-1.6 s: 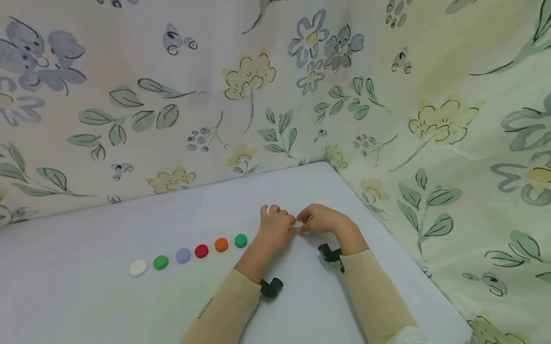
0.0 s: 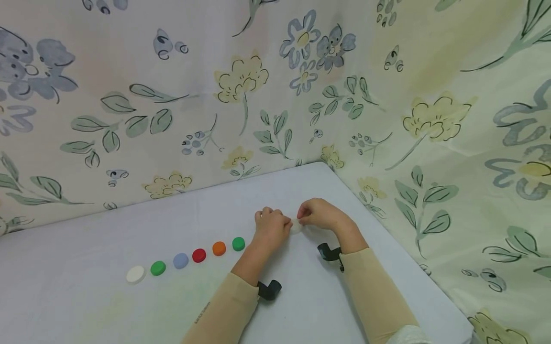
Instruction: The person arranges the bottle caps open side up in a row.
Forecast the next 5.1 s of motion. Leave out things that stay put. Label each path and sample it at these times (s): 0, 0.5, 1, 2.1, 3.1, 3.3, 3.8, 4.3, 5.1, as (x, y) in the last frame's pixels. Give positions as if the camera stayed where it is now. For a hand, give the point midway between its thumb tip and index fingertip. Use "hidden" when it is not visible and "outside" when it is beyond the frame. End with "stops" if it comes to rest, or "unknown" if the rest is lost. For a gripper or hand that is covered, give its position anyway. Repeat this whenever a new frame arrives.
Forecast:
left hand: (290, 225) (289, 223) (289, 224) (289, 226) (274, 231) stops
right hand: (300, 222) (298, 221) (299, 221) (298, 222) (280, 229) stops

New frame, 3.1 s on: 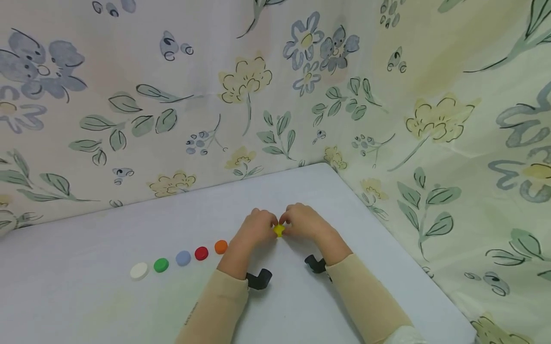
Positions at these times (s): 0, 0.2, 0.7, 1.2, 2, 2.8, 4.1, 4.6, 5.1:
left hand: (276, 230) (275, 229) (275, 231) (277, 229) (277, 228) (276, 226) (270, 223) (257, 236) (259, 238)
right hand: (282, 229) (281, 230) (283, 229) (282, 229) (284, 227) (284, 224) (280, 225) (268, 230) (266, 237)

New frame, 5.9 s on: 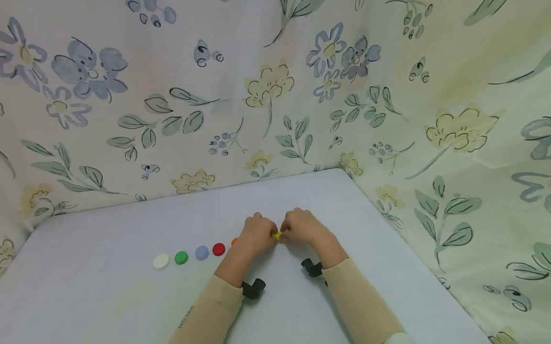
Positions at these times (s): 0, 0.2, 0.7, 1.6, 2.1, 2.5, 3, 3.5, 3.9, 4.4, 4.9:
left hand: (276, 238) (276, 237) (275, 235) (274, 234) (271, 230) (253, 233) (251, 245) stops
right hand: (280, 237) (281, 236) (283, 233) (282, 233) (283, 223) (270, 226) (257, 240) (256, 242) (255, 241) (258, 239) (259, 238)

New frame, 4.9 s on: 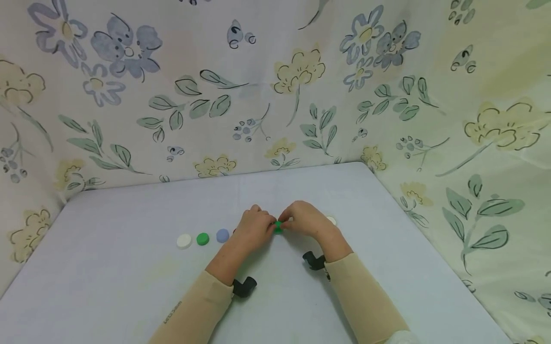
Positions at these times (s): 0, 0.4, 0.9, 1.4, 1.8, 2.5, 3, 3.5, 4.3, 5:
left hand: (272, 230) (275, 225) (273, 226) (272, 228) (269, 226) (251, 232) (252, 235) (254, 234) (255, 233) (254, 227)
right hand: (280, 227) (280, 226) (279, 222) (279, 222) (282, 218) (260, 231) (261, 234) (260, 232) stops

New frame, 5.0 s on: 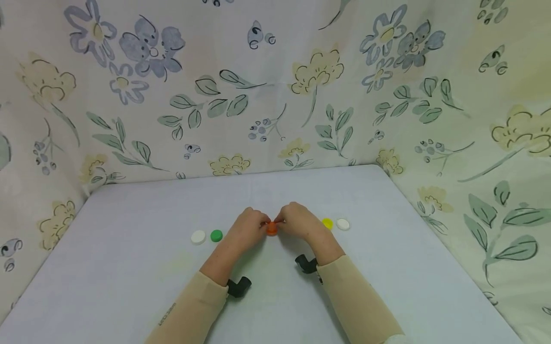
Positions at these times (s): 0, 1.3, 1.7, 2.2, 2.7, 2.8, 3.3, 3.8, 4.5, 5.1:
left hand: (267, 227) (266, 228) (260, 225) (250, 231) (247, 236) (247, 237) (248, 236) stops
right hand: (275, 228) (276, 225) (269, 224) (258, 231) (258, 236) (258, 236) (258, 234) stops

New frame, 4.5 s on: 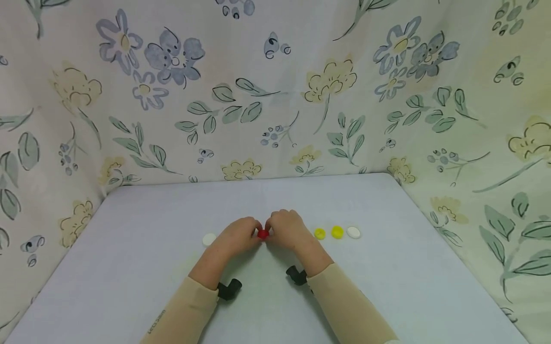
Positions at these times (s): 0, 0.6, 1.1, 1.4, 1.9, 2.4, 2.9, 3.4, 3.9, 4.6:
left hand: (260, 237) (260, 237) (260, 238) (259, 237) (258, 237) (258, 237) (254, 233) (237, 240) (241, 241) (244, 240)
right hand: (265, 236) (267, 235) (269, 235) (268, 233) (269, 232) (269, 231) (264, 232) (249, 236) (248, 238) (250, 240)

